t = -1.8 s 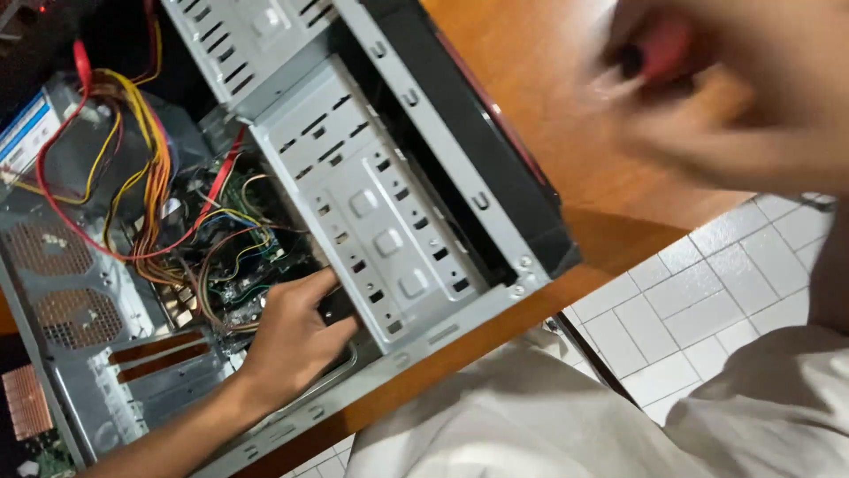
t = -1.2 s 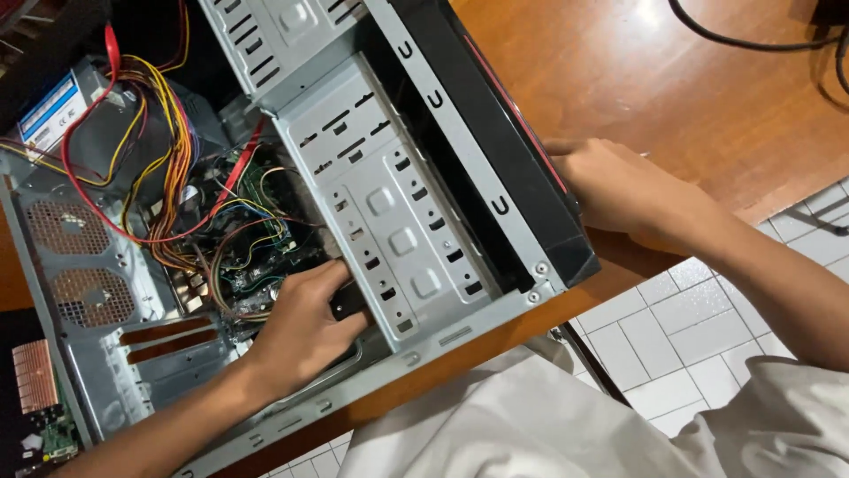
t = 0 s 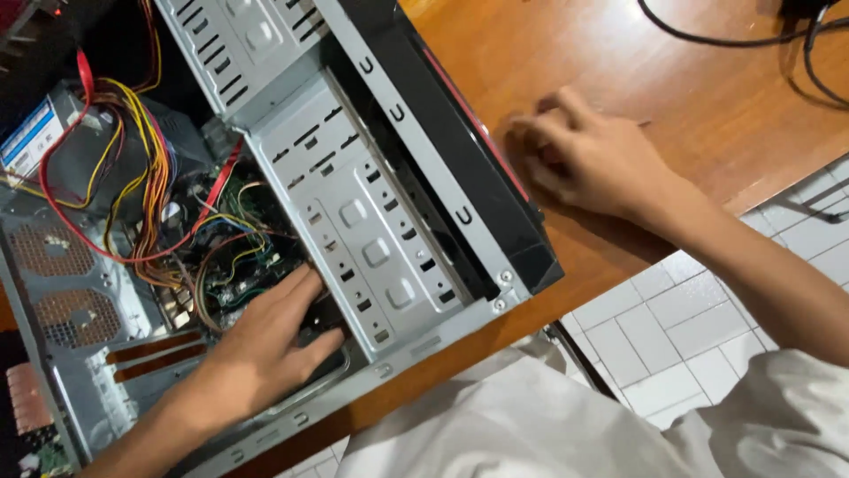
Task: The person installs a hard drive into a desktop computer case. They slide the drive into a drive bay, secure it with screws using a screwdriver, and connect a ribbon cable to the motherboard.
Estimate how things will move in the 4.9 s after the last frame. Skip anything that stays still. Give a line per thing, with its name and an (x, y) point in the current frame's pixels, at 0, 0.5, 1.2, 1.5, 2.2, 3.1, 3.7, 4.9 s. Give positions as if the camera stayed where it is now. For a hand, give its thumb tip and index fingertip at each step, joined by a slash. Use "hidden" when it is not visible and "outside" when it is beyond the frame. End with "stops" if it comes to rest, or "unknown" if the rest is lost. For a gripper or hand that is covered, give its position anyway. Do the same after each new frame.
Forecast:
red-handled screwdriver: (558, 117) (558, 117) (558, 117) (558, 117) (558, 117) hidden hidden (475, 264)
left hand: (344, 330)/(347, 253) (341, 336)/(353, 268) (339, 337)/(354, 266) (338, 336)/(353, 269) (339, 335)/(354, 270) (318, 347)/(307, 274) (214, 256)/(219, 236) (219, 317)/(234, 292)
right hand: (530, 153)/(516, 121) (501, 145)/(485, 121) (504, 168)/(478, 118) (525, 158)/(512, 102) (477, 152)/(445, 108) (511, 81)/(512, 62) (346, 213)/(345, 154) (564, 258)/(507, 205)

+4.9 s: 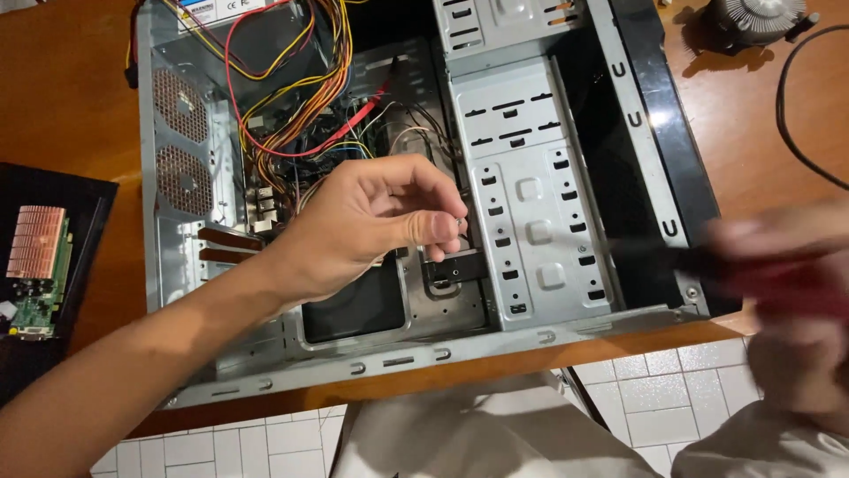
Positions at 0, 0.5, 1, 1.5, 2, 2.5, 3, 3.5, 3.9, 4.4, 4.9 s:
red-handled screwdriver: (736, 270) (627, 259) (625, 258) (658, 235) (574, 212) (567, 213) (563, 215) (545, 218) (541, 231) (544, 233) (549, 238)
small metal screw: (462, 227) (466, 236) (467, 232) (495, 229) (506, 255) (508, 258) (506, 256) (503, 253) (507, 252) (505, 255) (504, 259)
left hand: (454, 232)/(460, 216) (459, 233)/(468, 224) (459, 236)/(468, 226) (457, 264)/(484, 169) (473, 291)/(479, 249) (469, 311)/(469, 221) (461, 292)/(460, 269) (464, 296)/(459, 273) stops
right hand: (786, 295)/(728, 236) (700, 280)/(714, 255) (701, 284)/(710, 259) (740, 261)/(746, 204) (604, 224)/(583, 174) (589, 218)/(566, 199) (592, 219)/(569, 194) (565, 228)/(538, 206) (556, 250)/(520, 229) (539, 244)/(558, 250) (538, 256)/(569, 234)

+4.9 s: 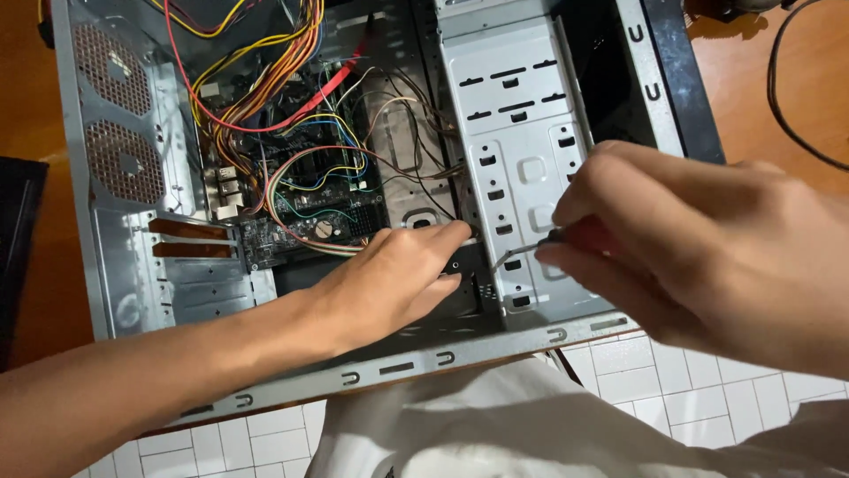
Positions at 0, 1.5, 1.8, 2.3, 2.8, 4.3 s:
red-handled screwdriver: (577, 239) hidden hidden hidden (548, 242) (554, 256)
left hand: (457, 285)/(445, 262) (455, 283)/(464, 245) (455, 285)/(445, 264) (451, 274)/(444, 265) (455, 278)/(439, 260) (461, 295)/(468, 202)
right hand: (548, 251)/(583, 225) (533, 238)/(556, 208) (529, 250)/(560, 237) (515, 206)/(554, 177) (546, 255)/(527, 226) (614, 260)/(546, 234)

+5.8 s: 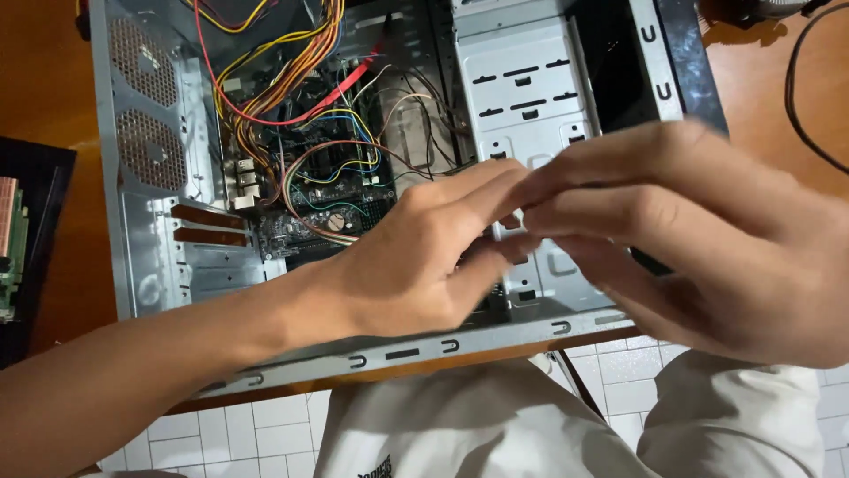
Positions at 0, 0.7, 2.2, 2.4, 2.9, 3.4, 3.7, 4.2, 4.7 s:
red-handled screwdriver: (547, 228) (559, 226) (580, 248) (584, 218) (567, 220) (568, 208) (569, 211) stops
left hand: (529, 240)/(538, 224) (547, 247)/(547, 231) (555, 256)/(573, 191) (552, 264)/(577, 180) (540, 255)/(571, 193) (520, 245)/(550, 201) (488, 247)/(540, 221) (549, 259)/(569, 213) (514, 249)/(564, 202)
right hand: (569, 229)/(535, 205) (569, 260)/(555, 218) (554, 278)/(557, 220) (583, 273)/(529, 249) (539, 286)/(529, 235) (597, 247)/(542, 225) (578, 267)/(524, 245) (550, 270)/(541, 223) (585, 259)/(523, 243)

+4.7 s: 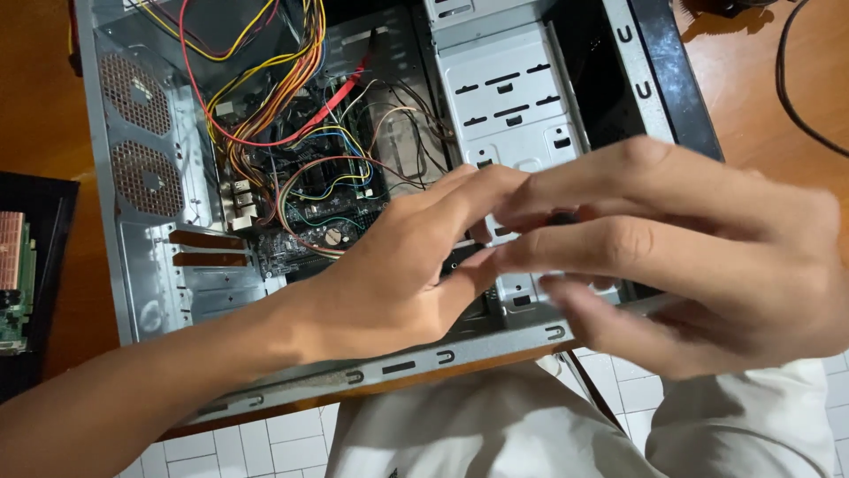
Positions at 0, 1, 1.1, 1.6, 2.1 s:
red-handled screwdriver: (550, 219) (541, 256) (544, 257) (547, 227) (572, 273)
left hand: (498, 257)/(542, 209) (522, 266)/(542, 225) (521, 261)/(540, 224) (484, 264)/(541, 208) (536, 278)/(549, 223)
right hand: (560, 268)/(499, 254) (530, 274)/(515, 224) (516, 280)/(514, 224) (548, 261)/(503, 251) (512, 319)/(600, 258)

